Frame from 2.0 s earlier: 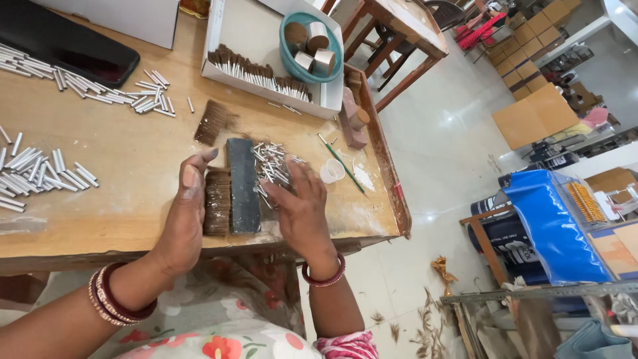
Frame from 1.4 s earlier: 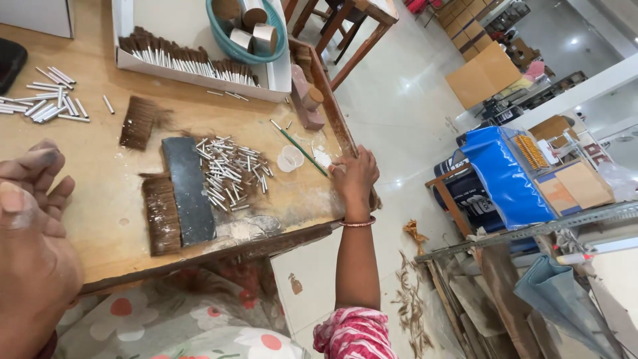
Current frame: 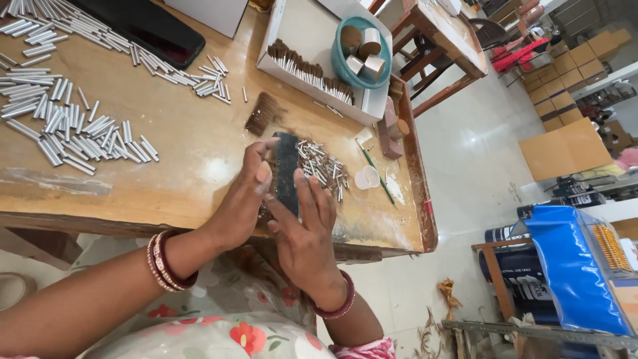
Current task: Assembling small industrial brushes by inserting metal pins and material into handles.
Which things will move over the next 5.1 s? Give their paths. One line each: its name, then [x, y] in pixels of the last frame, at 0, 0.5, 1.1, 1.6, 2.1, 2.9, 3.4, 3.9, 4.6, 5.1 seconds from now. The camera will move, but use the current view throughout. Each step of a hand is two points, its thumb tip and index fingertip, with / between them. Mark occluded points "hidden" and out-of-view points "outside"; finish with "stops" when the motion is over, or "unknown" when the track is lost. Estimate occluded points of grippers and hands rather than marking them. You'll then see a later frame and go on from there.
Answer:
pile of silver metal tubes: [70, 122] [70, 122] [70, 122] [70, 122] [70, 122] [102, 124] [172, 106] [168, 111] [154, 106] [154, 106]
small tuft of brown bristles: hidden hidden [259, 218] [296, 218] [287, 234] [320, 226] [320, 222] [323, 223] [320, 229] [313, 225]
left hand: [265, 172]/[273, 139] [223, 203]/[250, 159] [248, 230]/[248, 199] [256, 226]/[254, 207] [285, 235]/[276, 237] [114, 154]/[53, 68] [208, 138]/[187, 65] [176, 63]/[132, 45] [180, 150]/[187, 139] [292, 210]/[296, 213]
right hand: [278, 223]/[271, 197] [260, 226]/[273, 209] [263, 219]/[267, 215] [292, 217]/[295, 211] [285, 245]/[291, 227] [325, 226]/[326, 221] [324, 222]/[324, 217] [328, 223]/[327, 219] [325, 229]/[325, 223] [321, 232]/[316, 228]

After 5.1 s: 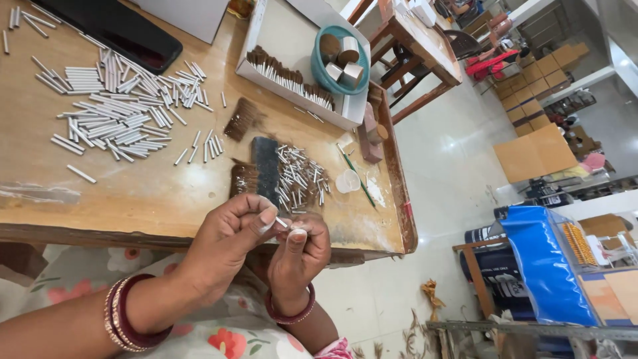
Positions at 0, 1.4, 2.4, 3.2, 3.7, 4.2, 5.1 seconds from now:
small silver metal tube: [280, 221] [281, 242] hidden hidden hidden hidden hidden
small tuft of brown bristles: [292, 228] [286, 246] hidden hidden hidden hidden hidden
small tuft of brown bristles: hidden hidden hidden [259, 222] [267, 236] [294, 239] [292, 236]
left hand: [270, 213]/[275, 216] [269, 239]/[275, 238] [243, 204]/[234, 158] [231, 230]/[229, 219] [262, 236]/[255, 238] [202, 176]/[201, 165] [266, 208]/[270, 198]
right hand: [300, 235]/[296, 231] [281, 242]/[287, 241] [257, 232]/[267, 225] [257, 219]/[261, 214] [269, 237]/[274, 233] [299, 240]/[299, 235] [293, 239]/[292, 233]

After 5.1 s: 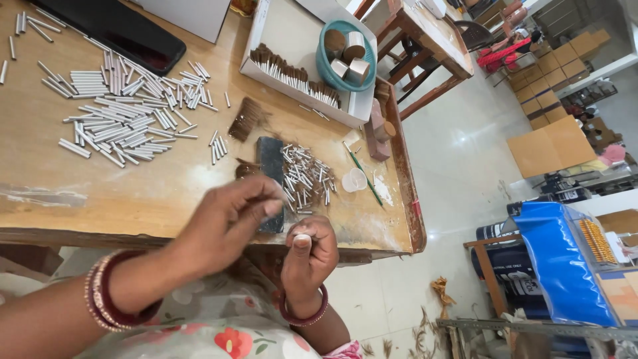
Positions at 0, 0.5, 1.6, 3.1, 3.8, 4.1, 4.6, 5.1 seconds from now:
small silver metal tube: [288, 201] [290, 232] [289, 243] hidden hidden hidden hidden hidden
small tuft of brown bristles: [298, 234] [299, 238] [293, 247] hidden hidden hidden hidden hidden
small tuft of brown bristles: hidden hidden hidden [241, 222] [275, 231] [273, 234] [287, 241] [297, 233]
left hand: [272, 207]/[276, 197] [276, 222]/[282, 223] [280, 239]/[283, 241] [229, 219]/[226, 179] [244, 232]/[238, 205] [268, 235]/[258, 240] [251, 216]/[244, 212] [218, 167]/[232, 152]
right hand: [299, 237]/[298, 232] [305, 243]/[305, 235] [290, 242]/[297, 242] [246, 224]/[247, 221] [279, 234]/[285, 227] [278, 235]/[282, 231] [288, 241]/[289, 238] [302, 234]/[303, 229]

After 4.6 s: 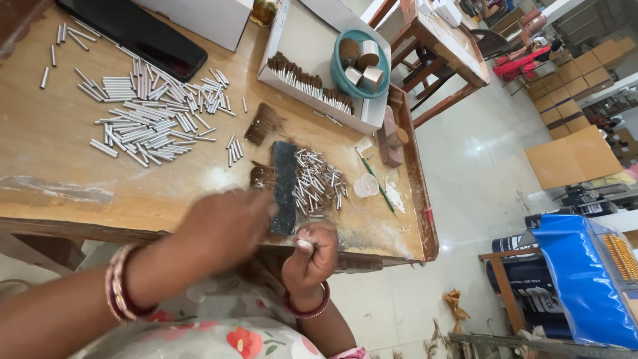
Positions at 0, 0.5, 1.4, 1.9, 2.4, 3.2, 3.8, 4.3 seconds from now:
left hand: [265, 216]/[259, 212] [235, 168]/[248, 154] [291, 233]/[296, 234] [288, 237]/[293, 237] [287, 242]/[291, 242] [266, 208]/[259, 160] [242, 196]/[229, 143] [253, 228]/[250, 206]
right hand: [301, 241]/[302, 238] [315, 234]/[316, 230] [311, 240]/[320, 241] [300, 248]/[318, 241] [302, 239]/[309, 240] [284, 224]/[293, 207] [273, 223]/[278, 206] [263, 217]/[265, 211]

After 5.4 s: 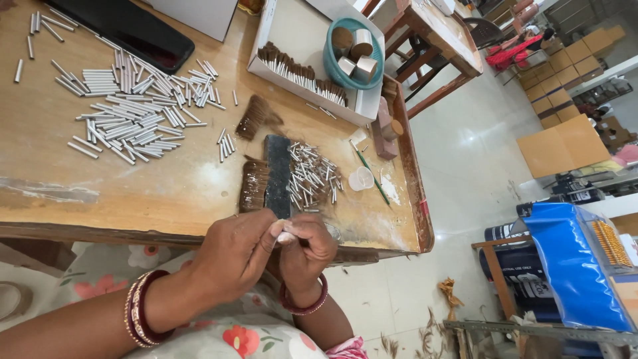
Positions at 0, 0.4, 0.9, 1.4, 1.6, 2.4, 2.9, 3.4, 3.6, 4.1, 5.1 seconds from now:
small silver metal tube: hidden hidden [301, 202] [299, 223] [300, 228] [301, 240] [312, 209] hidden hidden hidden hidden
small tuft of brown bristles: [282, 231] [304, 228] [307, 224] [308, 229] [307, 234] [306, 244] hidden hidden hidden hidden hidden
small tuft of brown bristles: hidden hidden hidden hidden hidden hidden hidden hidden [257, 218] [255, 212] [286, 234]
left hand: [280, 227]/[267, 233] [196, 133]/[201, 122] [284, 204]/[292, 195] [287, 214]/[292, 218] [285, 219]/[288, 220] [289, 235]/[290, 235] [275, 217]/[275, 199] [278, 219]/[266, 162] [256, 195]/[242, 151] [249, 226]/[245, 211] [280, 231]/[269, 239]
right hand: [281, 233]/[288, 227] [309, 227]/[308, 224] [308, 227]/[306, 225] [313, 234]/[313, 229] [311, 234]/[319, 231] [301, 240]/[310, 237] [314, 210]/[319, 205] [275, 226]/[287, 213] [261, 221]/[267, 213] [259, 216]/[263, 209] [286, 235]/[291, 232]

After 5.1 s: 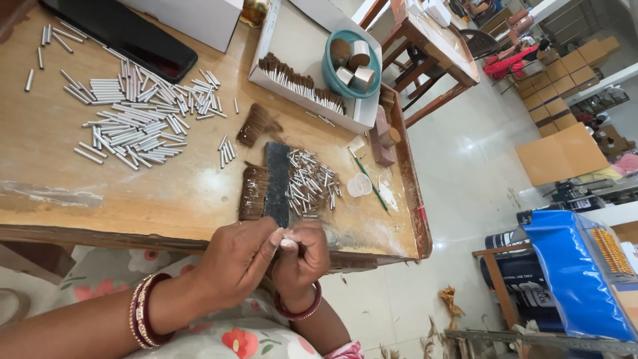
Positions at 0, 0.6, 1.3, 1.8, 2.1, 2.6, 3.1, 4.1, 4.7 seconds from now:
small silver metal tube: hidden hidden [297, 230] [296, 238] [298, 243] [296, 247] [295, 252] hidden hidden
small tuft of brown bristles: [283, 237] [313, 231] [306, 237] [300, 242] [305, 248] [301, 251] [299, 255] hidden hidden
left hand: [277, 234]/[266, 242] [207, 114]/[208, 102] [284, 222]/[288, 223] [284, 234]/[287, 232] [285, 238]/[289, 239] [282, 244]/[289, 244] [282, 254]/[281, 255] [238, 204]/[227, 162] [245, 235]/[243, 218]
right hand: [283, 238]/[288, 235] [317, 233]/[317, 228] [312, 242]/[310, 235] [291, 245]/[309, 234] [301, 246]/[314, 245] [294, 249]/[305, 247] [295, 250]/[305, 254] [262, 232]/[269, 226] [256, 225]/[259, 219]

